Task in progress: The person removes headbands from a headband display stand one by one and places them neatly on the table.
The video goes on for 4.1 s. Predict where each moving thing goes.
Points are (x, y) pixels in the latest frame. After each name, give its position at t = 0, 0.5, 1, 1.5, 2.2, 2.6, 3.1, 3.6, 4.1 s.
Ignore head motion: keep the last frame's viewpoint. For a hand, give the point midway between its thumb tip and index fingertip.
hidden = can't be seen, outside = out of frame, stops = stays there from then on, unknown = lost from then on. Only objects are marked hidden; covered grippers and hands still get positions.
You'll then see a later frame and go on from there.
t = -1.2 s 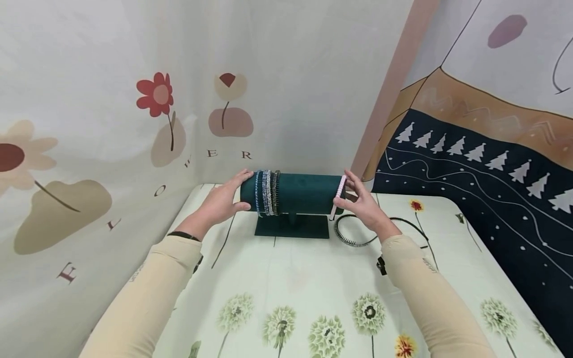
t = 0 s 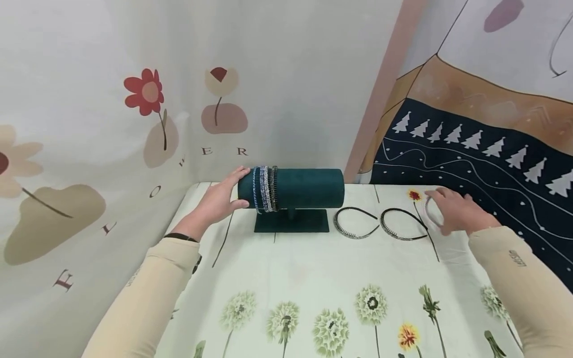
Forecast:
pink toothed headband: (433, 212) (441, 228) (442, 228) (443, 227) (447, 226) stops
right hand: (429, 212) (437, 220) (439, 224) (439, 227) (445, 230) (448, 231) (438, 205) (335, 159) (265, 186)

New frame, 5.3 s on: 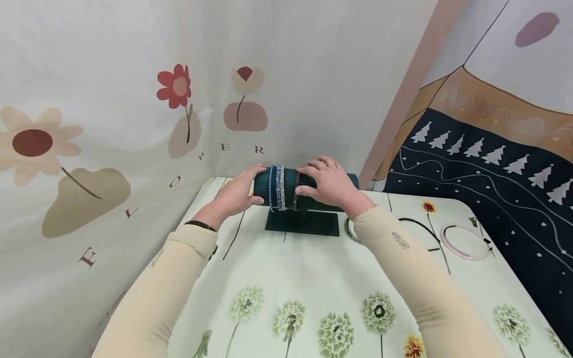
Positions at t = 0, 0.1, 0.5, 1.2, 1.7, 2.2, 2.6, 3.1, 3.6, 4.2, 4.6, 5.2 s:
dark beaded headband: (295, 189) (296, 189) (298, 188) (307, 190) (308, 189) (309, 189) (311, 189) (320, 189) (334, 189) (340, 189) (344, 189) (348, 190)
right hand: (289, 180) (289, 178) (288, 179) (299, 177) (298, 183) (299, 188) (300, 187) (309, 188) (323, 188) (329, 188) (332, 188) (337, 186)

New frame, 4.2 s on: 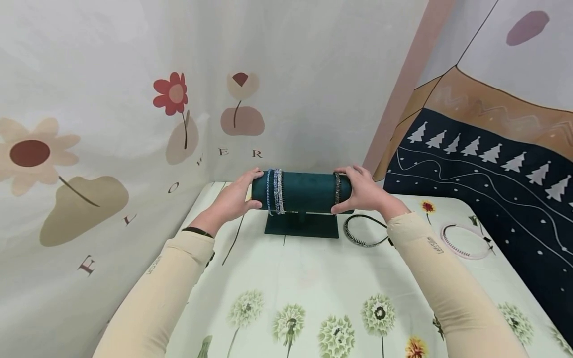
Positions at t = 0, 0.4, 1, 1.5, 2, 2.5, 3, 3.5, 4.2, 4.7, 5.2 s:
dark beaded headband: (338, 191) (341, 191) (346, 191) (351, 191) (355, 192) (352, 195) (367, 194) (378, 201) (378, 214) (368, 249) (366, 265)
right hand: (326, 190) (329, 190) (334, 188) (339, 187) (345, 186) (346, 186) (362, 181) (369, 188) (365, 212) (354, 247) (351, 265)

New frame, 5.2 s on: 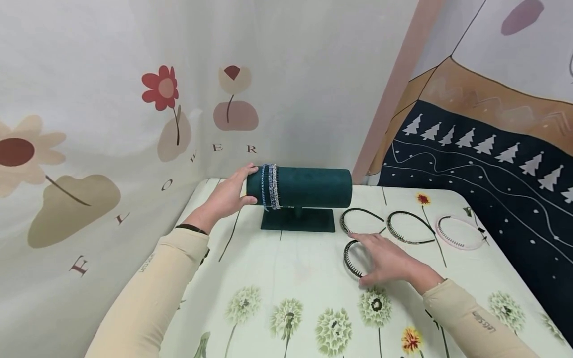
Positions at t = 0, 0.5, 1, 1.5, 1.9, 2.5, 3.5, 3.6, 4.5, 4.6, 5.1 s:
silver rhinestone headband: (276, 186) (276, 186) (276, 186) (276, 186) (276, 186) (276, 186) (276, 187) (276, 187) (286, 187) (289, 187) (299, 187)
right hand: (348, 259) (348, 259) (349, 259) (349, 259) (349, 250) (367, 190) unknown

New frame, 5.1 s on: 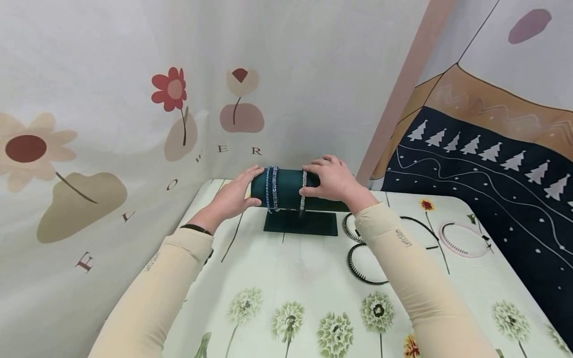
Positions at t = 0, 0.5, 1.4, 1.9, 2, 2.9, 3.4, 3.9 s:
silver rhinestone headband: (304, 190) (317, 190) (329, 191) (330, 189) (330, 189) (338, 189) (338, 189) (343, 189)
right hand: (295, 179) (310, 179) (321, 183) (320, 186) (320, 185) (328, 185) (326, 185) (330, 186)

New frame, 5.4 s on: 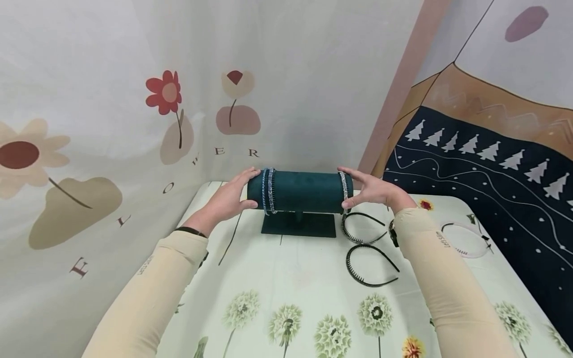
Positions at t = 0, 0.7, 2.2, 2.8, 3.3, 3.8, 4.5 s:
silver rhinestone headband: (345, 190) (349, 190) (347, 190) (344, 190) (346, 191) (356, 192) (385, 211)
right hand: (333, 185) (337, 184) (336, 185) (334, 184) (341, 182) (342, 186) (371, 215)

